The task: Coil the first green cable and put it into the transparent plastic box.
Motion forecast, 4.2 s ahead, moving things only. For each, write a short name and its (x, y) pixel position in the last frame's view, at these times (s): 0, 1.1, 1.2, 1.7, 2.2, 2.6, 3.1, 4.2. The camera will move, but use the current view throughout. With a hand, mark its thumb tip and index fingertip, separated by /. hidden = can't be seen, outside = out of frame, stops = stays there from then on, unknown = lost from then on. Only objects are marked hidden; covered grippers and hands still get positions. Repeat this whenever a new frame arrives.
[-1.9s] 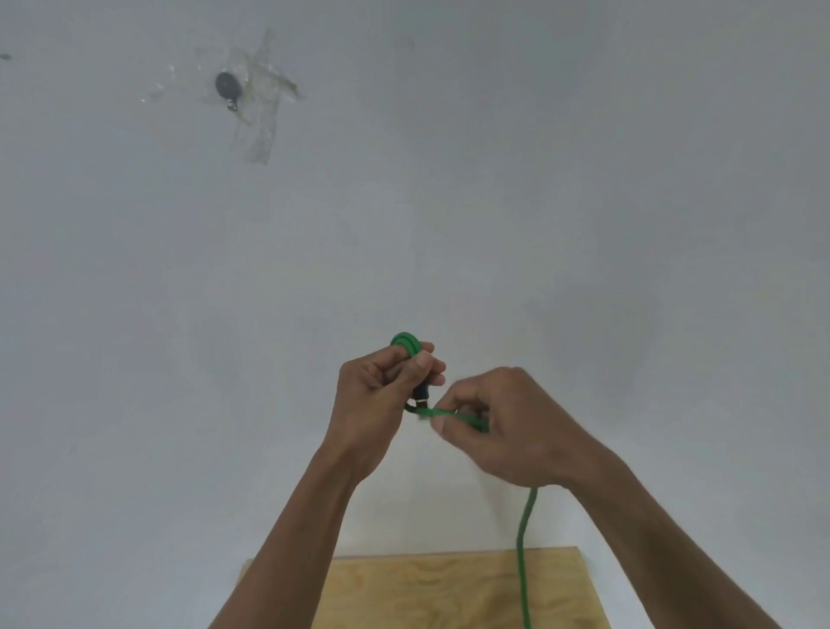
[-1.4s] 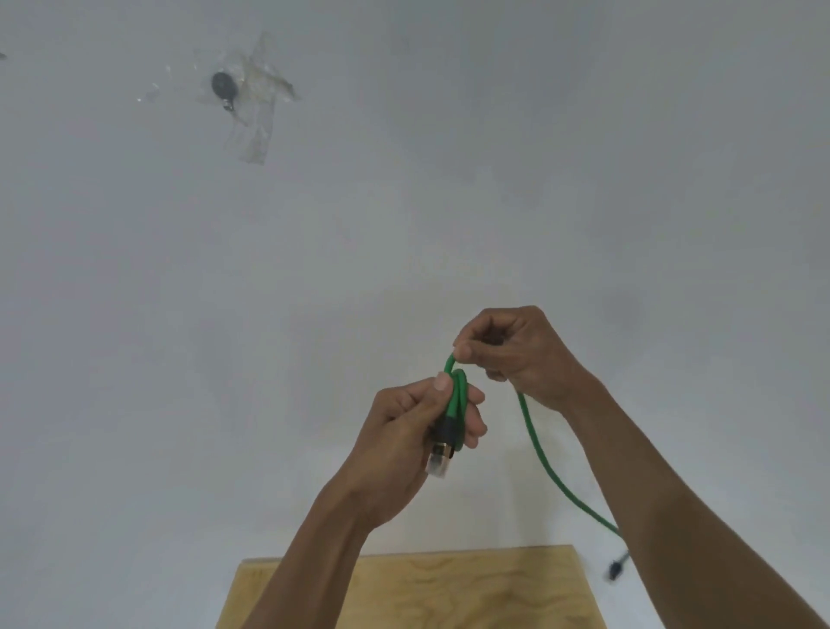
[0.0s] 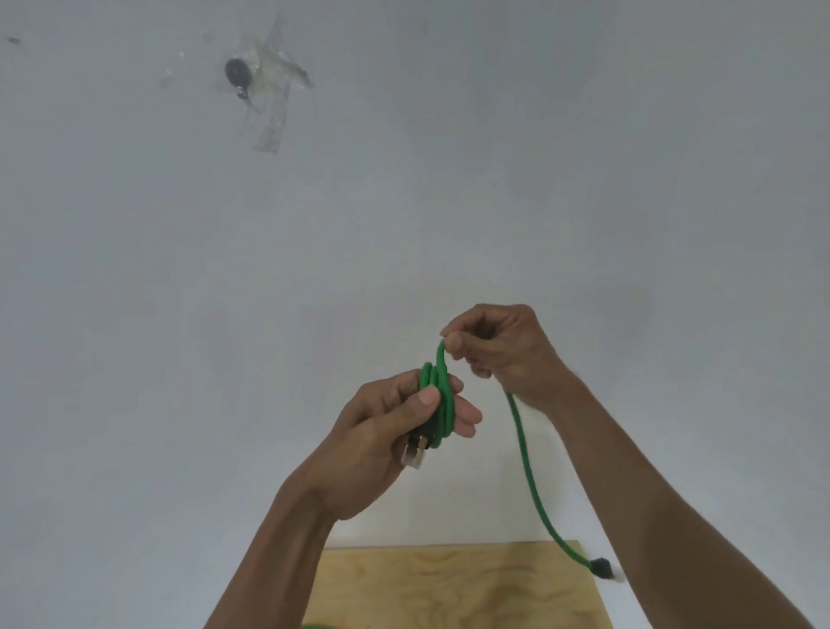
green cable with black plugs: (442, 399) (396, 369) (403, 376) (425, 425) (427, 382) (405, 377) (397, 388) (388, 385)
left hand: (432, 388)/(461, 391) (388, 349)/(410, 341) (398, 361)/(423, 359) (427, 393)/(453, 417) (410, 370)/(429, 409) (383, 345)/(402, 387) (377, 356)/(396, 372) (361, 351)/(376, 377)
right hand: (438, 337)/(441, 340) (423, 406)/(422, 414) (415, 398)/(422, 395) (426, 391)/(434, 358) (440, 356)/(421, 357) (429, 339)/(400, 365) (413, 354)/(399, 368) (392, 349)/(378, 372)

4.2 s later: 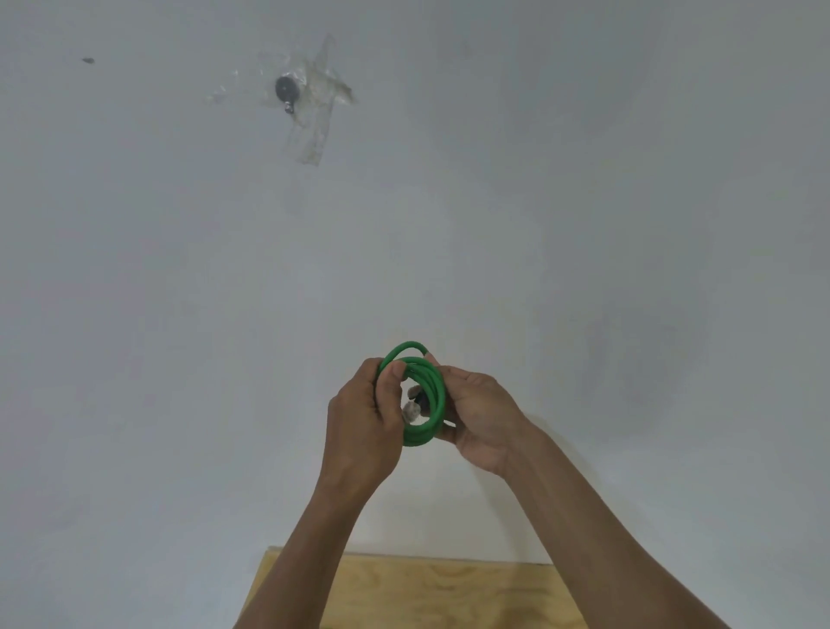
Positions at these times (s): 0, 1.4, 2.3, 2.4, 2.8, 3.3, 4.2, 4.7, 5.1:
green cable with black plugs: (416, 396) (410, 395) (392, 393) (393, 397) (422, 419) (406, 418) (402, 432) (419, 485) (400, 554)
left hand: (392, 361)/(405, 387) (386, 360)/(406, 371) (370, 363)/(382, 371) (369, 367)/(384, 377) (394, 375)/(418, 396) (383, 379)/(405, 392) (374, 397)/(398, 406) (386, 453)/(411, 459) (368, 509)/(389, 552)
right hand: (422, 359)/(406, 382) (454, 375)/(427, 382) (406, 400)/(416, 415) (422, 383)/(427, 394) (425, 412)/(414, 401) (405, 455)/(402, 396) (435, 414)/(424, 413) (427, 462)/(424, 440) (399, 542)/(400, 512)

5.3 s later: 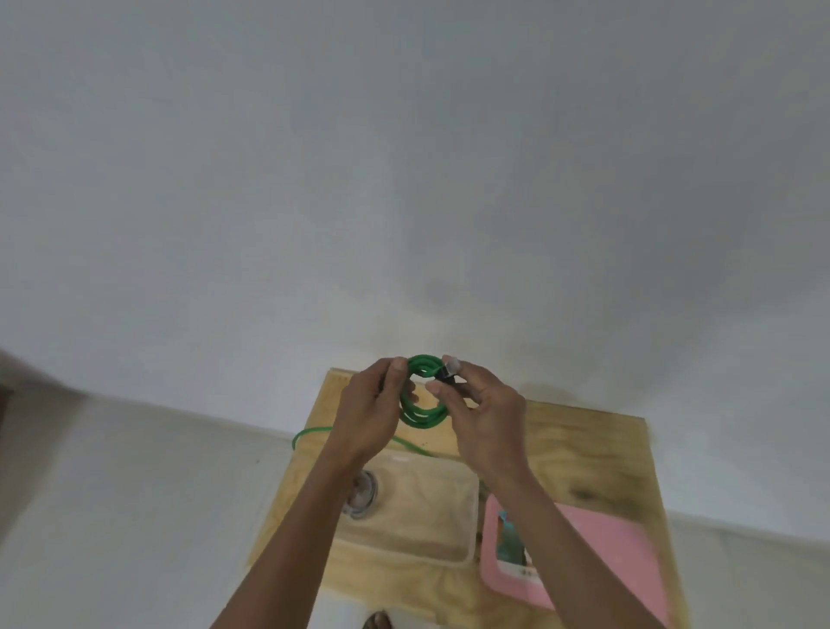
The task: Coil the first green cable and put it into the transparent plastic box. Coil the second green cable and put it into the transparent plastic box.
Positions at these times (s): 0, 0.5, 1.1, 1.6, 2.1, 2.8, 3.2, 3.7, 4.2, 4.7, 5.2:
green cable with black plugs: (424, 392) (390, 445) (403, 497) (394, 491) stops
green cable with black plugs: (322, 429) (322, 429) (322, 429) (322, 429) (322, 429) (322, 429) (322, 429) (322, 429) (326, 412) (365, 413) (341, 354)
left hand: (400, 357)/(419, 369) (360, 409)/(364, 399) (327, 466)/(330, 444) (325, 465)/(330, 443) (326, 467)/(329, 443) (328, 469)/(330, 441) (329, 467)/(329, 442) (317, 443)/(314, 422) (307, 420)/(314, 411) (362, 421)/(371, 418) (334, 362)/(337, 369)
right hand: (429, 383)/(435, 365) (404, 443)/(418, 429) (419, 495)/(422, 489) (394, 488)/(405, 480) (386, 505)/(410, 481) (389, 520)/(410, 489) (378, 525)/(414, 488) (387, 458)/(409, 439) (380, 426)/(373, 425) (398, 431)/(393, 430) (383, 370)/(380, 370)

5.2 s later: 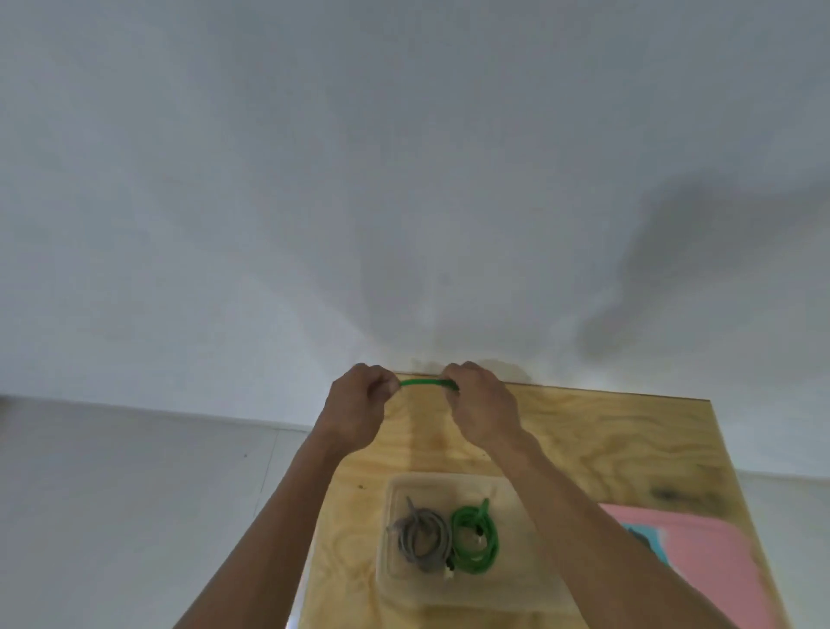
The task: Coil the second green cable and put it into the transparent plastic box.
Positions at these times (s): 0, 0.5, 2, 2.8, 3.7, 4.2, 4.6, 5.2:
green cable with black plugs: (418, 381) (448, 371) (746, 278) (657, 277) (483, 299) (367, 373) (666, 114) (774, 272)
left hand: (389, 381)/(396, 392) (441, 413)/(438, 417) outside unknown
right hand: (448, 384)/(441, 381) (590, 290)/(577, 267) outside (681, 153)/(644, 53) (472, 239)/(441, 209) (330, 263)/(298, 257) unknown

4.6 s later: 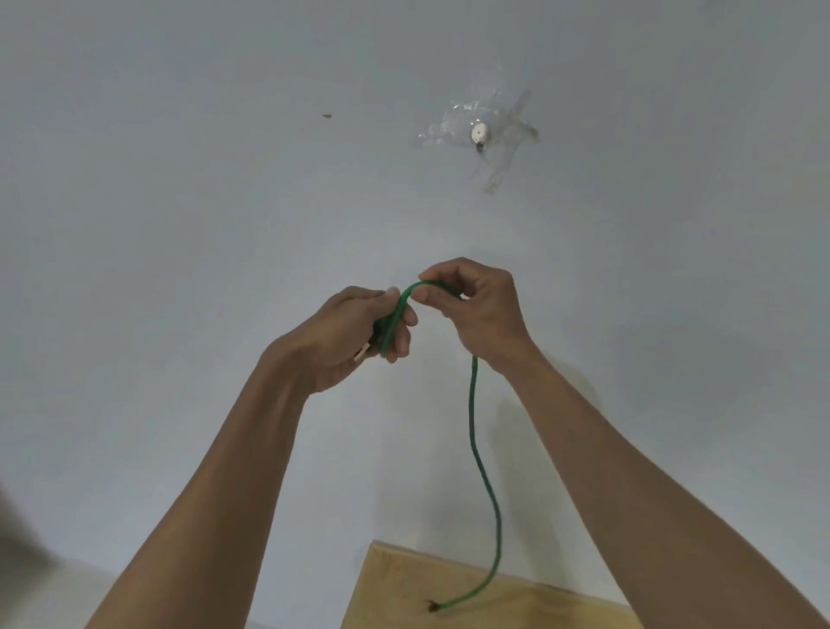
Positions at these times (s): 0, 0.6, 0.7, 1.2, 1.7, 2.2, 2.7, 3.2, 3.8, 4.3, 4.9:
green cable with black plugs: (473, 370) (552, 429) (509, 351) (520, 354) (560, 345) (588, 340) (536, 305) (559, 335) (574, 325) (524, 325) (572, 362)
left hand: (397, 290)/(418, 326) (505, 287)/(533, 298) (496, 295)/(525, 302) (521, 321)/(519, 352) (540, 292)/(587, 348) (566, 285)/(614, 340) (518, 256)/(560, 279) (545, 280)/(588, 334) (551, 273)/(618, 324) (502, 279)/(555, 312) (571, 317)/(596, 386)
right hand: (418, 292)/(424, 282) (505, 343)/(492, 348) (503, 363)/(497, 363) (535, 357)/(521, 350) (559, 310)/(580, 295) (587, 287)/(569, 309) (551, 359)/(535, 356) (566, 315)/(577, 299) (574, 329)/(571, 349) (550, 369)/(534, 359) (578, 309)/(581, 299)

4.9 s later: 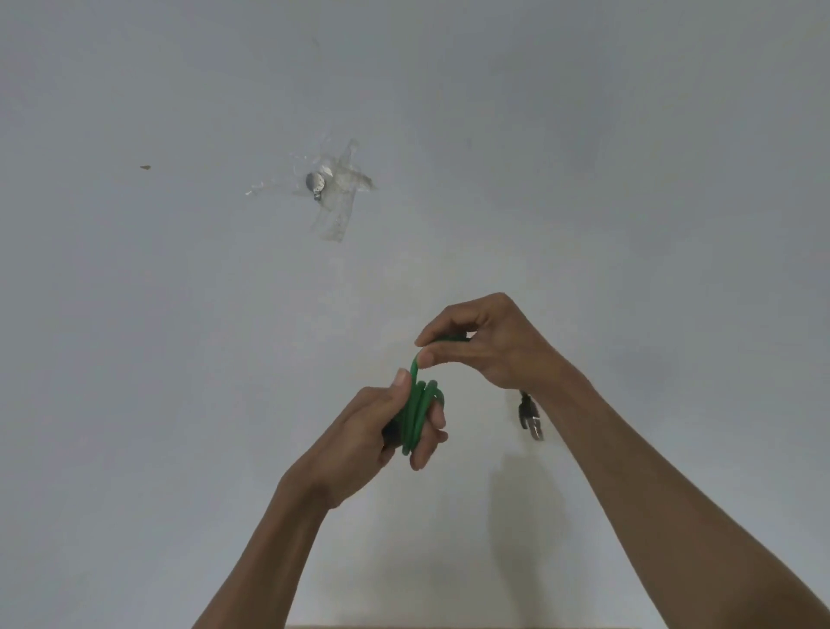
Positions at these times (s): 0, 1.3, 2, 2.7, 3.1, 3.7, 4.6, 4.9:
green cable with black plugs: (416, 412) (383, 373) (379, 380) (355, 368) (368, 366) (368, 408) (392, 397) (386, 400)
left hand: (408, 366)/(443, 434) (366, 335)/(405, 379) (380, 350)/(401, 393) (333, 334)/(374, 349) (360, 347)/(381, 371) (373, 386)/(379, 422) (367, 371)/(385, 368) (366, 372)/(382, 372)
right hand: (419, 355)/(422, 344) (416, 361)/(392, 393) (413, 361)/(398, 405) (374, 426)/(368, 405) (412, 372)/(404, 387) (388, 414)/(436, 406) (444, 380)/(445, 369) (443, 400)/(438, 394)

